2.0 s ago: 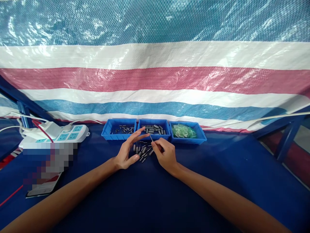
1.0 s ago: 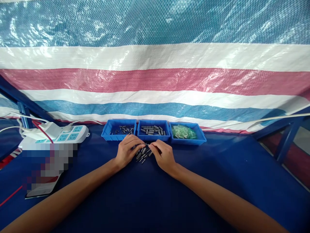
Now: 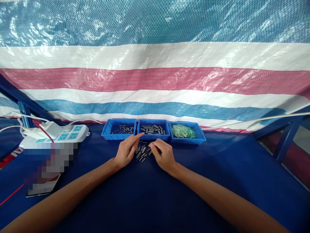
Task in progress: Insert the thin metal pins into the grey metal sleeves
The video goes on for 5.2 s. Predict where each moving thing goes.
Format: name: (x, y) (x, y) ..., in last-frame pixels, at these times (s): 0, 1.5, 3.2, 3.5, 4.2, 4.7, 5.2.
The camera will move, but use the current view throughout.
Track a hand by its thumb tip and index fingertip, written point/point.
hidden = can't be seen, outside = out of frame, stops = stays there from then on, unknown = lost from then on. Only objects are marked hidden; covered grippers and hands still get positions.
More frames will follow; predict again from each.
left hand: (138, 142)/(144, 133) (141, 149)/(146, 144) (136, 138)/(140, 134) (137, 138)/(141, 136) (137, 139)/(141, 134) (143, 145)/(146, 140) (143, 145)/(145, 140)
right hand: (152, 144)/(149, 148) (151, 146)/(150, 149) (186, 161)/(174, 173) (149, 151)/(149, 149) (149, 142)/(149, 142) (150, 143)/(148, 141) (149, 145)/(147, 141)

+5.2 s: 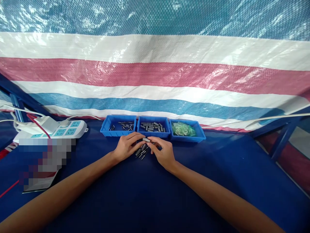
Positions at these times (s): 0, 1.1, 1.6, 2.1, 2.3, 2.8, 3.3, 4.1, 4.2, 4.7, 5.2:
right hand: (149, 143)/(147, 138) (150, 143)/(147, 140) (149, 143)/(146, 141) (151, 141)/(149, 144) (151, 141)/(149, 142) (149, 144)/(146, 141) (150, 144)/(149, 141) (149, 142)/(148, 146) (150, 142)/(149, 147) (151, 142)/(149, 145) (147, 147)/(145, 144)

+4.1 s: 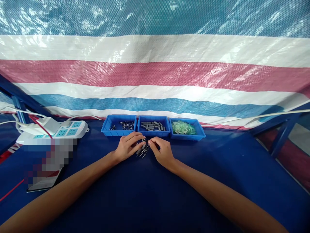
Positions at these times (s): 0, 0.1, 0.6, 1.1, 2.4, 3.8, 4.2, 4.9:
right hand: (150, 141)/(149, 145) (150, 141)/(149, 145) (151, 141)/(149, 144) (147, 146)/(146, 143) (149, 144)/(146, 139) (147, 146)/(144, 143) (149, 145)/(146, 144) (150, 142)/(151, 150)

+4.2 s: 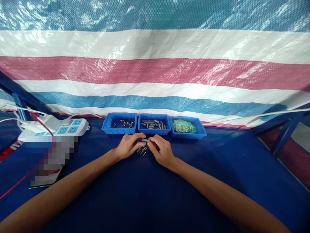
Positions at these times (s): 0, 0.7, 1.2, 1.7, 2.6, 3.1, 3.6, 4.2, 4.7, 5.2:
grey metal sleeve: (145, 140) (150, 141) (145, 142) (148, 139) (153, 132) (159, 128) (156, 131) hidden hidden hidden
left hand: (144, 143)/(145, 137) (142, 139)/(144, 135) (141, 144)/(143, 136) (144, 142)/(145, 134) (140, 138)/(142, 140) stops
right hand: (149, 143)/(147, 142) (151, 140)/(152, 148) (145, 147)/(143, 143) (151, 142)/(149, 143) (155, 136)/(152, 140) (161, 130)/(158, 136) (157, 131)/(157, 138) (161, 144)/(160, 139) (167, 142)/(165, 140) (164, 150)/(165, 151)

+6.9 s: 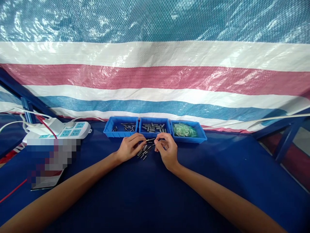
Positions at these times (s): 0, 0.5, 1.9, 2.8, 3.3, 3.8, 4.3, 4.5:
right hand: (156, 141)/(157, 137) (156, 141)/(155, 138) (156, 141)/(154, 139) (154, 142)/(153, 140) (154, 141)/(152, 141) (155, 141)/(151, 136) stops

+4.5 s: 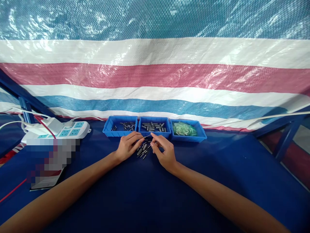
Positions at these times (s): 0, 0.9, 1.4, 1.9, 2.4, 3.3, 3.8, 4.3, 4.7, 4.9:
right hand: (153, 144)/(149, 134) (154, 141)/(152, 142) (154, 141)/(152, 142) (154, 141)/(153, 142) (155, 140)/(154, 143) (155, 141)/(153, 143) (154, 141)/(151, 142) stops

